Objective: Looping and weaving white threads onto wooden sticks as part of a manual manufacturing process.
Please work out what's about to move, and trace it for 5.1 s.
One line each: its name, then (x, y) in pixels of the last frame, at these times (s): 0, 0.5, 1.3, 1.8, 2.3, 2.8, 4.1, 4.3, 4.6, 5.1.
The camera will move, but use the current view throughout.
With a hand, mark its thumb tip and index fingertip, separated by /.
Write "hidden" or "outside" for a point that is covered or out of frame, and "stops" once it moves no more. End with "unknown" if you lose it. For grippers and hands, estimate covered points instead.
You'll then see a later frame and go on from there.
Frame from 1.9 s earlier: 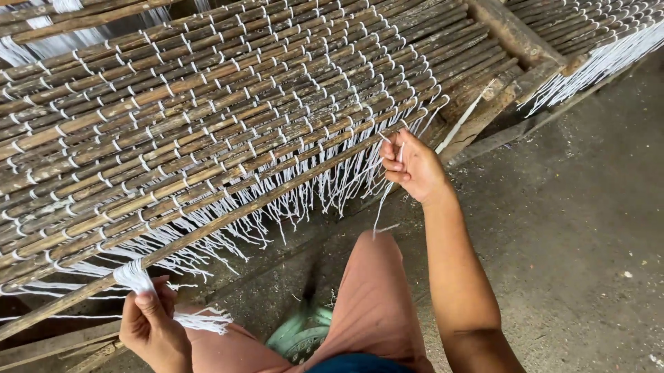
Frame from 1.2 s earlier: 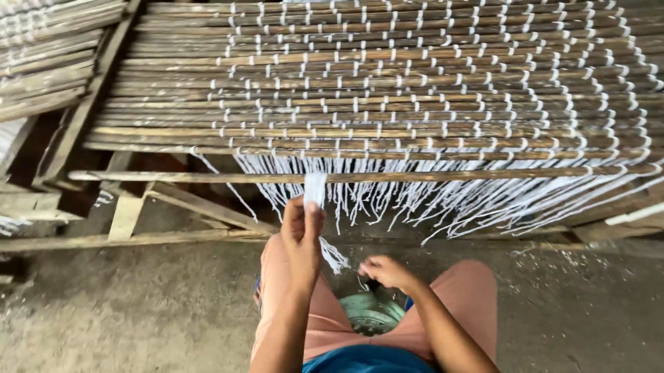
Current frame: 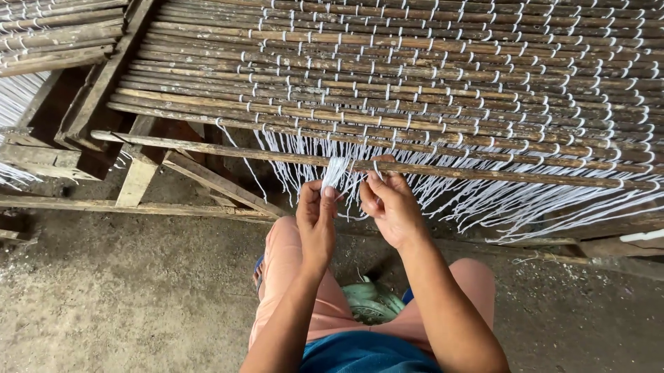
bundle of white threads: (334, 175) (312, 168) (303, 174) (320, 175) (323, 174) (323, 174) (310, 177) stops
pair of white threads: (375, 174) (373, 195) (507, 206) (462, 219) (529, 205) stops
pair of white threads: hidden hidden hidden hidden hidden (354, 178) (360, 186) (404, 195) (468, 202) (456, 202)
left hand: (327, 190)/(333, 188) (306, 180)/(309, 184) (309, 189)/(308, 194) (308, 188)/(318, 199) (318, 189)/(323, 188) (318, 193)/(326, 189) (313, 203)/(320, 197) (309, 198)/(317, 192) (312, 200)/(318, 193) (314, 203)/(320, 196)
right hand: (368, 177)/(366, 176) (396, 172)/(378, 179) (548, 185)/(529, 198) (385, 256)/(390, 268) (333, 178)/(333, 175) (374, 179)/(370, 177) (356, 176)/(355, 170) (403, 182)/(392, 188) (472, 184)/(449, 191) (449, 204)/(422, 211)

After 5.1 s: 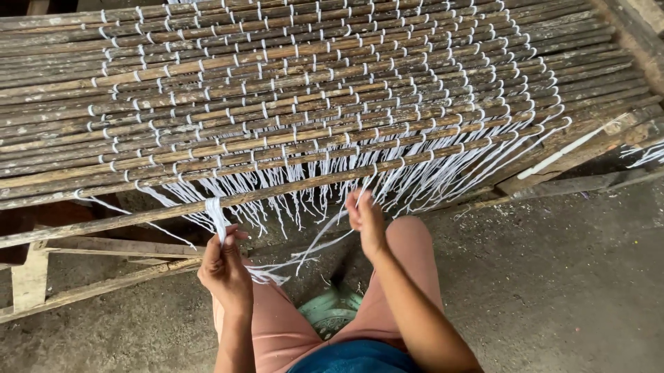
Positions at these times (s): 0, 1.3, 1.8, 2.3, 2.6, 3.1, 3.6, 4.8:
bundle of white threads: (217, 216) (222, 207) (223, 209) (196, 212) (211, 211) (182, 214) (183, 218) (199, 217)
pair of white threads: (363, 195) (345, 196) (345, 196) (345, 196) (345, 196) (345, 196) (345, 196) hidden
pair of white threads: hidden hidden hidden (244, 215) (250, 209) (271, 218) (328, 207) (304, 205)
left hand: (231, 239)/(235, 230) (213, 224)/(219, 223) (223, 222)/(226, 223) (194, 217)/(198, 217) (212, 222)/(217, 218) (187, 222)/(197, 219) (194, 225)/(205, 221) (192, 232)/(203, 227)
right hand: (365, 195)/(346, 208) (236, 204)/(235, 204) (248, 203)/(246, 203) (259, 205)/(253, 206) (249, 218)/(243, 205) (276, 193)/(267, 203) (334, 181)/(318, 193) (203, 215)/(202, 211)

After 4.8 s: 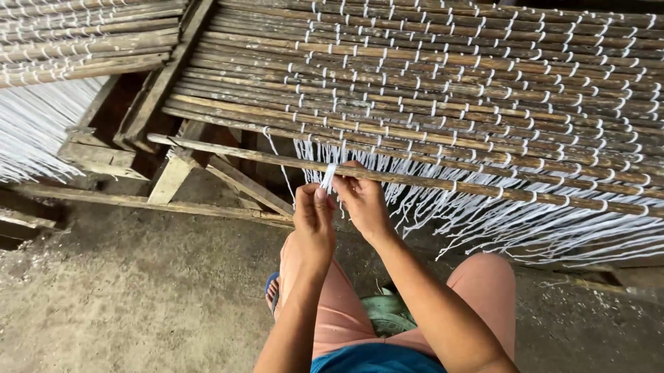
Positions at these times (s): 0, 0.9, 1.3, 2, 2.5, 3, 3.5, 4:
bundle of white threads: (328, 179) (311, 172) (314, 175) (311, 174) (311, 177) (314, 178) (295, 174) (273, 168)
pair of white threads: hidden (356, 188) (357, 189) (402, 201) (384, 220) (362, 201) stops
left hand: (318, 190)/(326, 190) (299, 183)/(303, 182) (305, 185)/(312, 184) (307, 187)/(314, 186) (304, 188)/(310, 185) (308, 189)/(309, 189) (286, 185)/(290, 181) (260, 175)/(263, 172)
right hand: (334, 179)/(333, 175) (345, 186)/(341, 184) (347, 187)/(336, 183) (411, 181)/(380, 189) (351, 259)/(356, 260) (314, 188)/(313, 186) (309, 183)/(309, 177) (317, 169)/(315, 168)

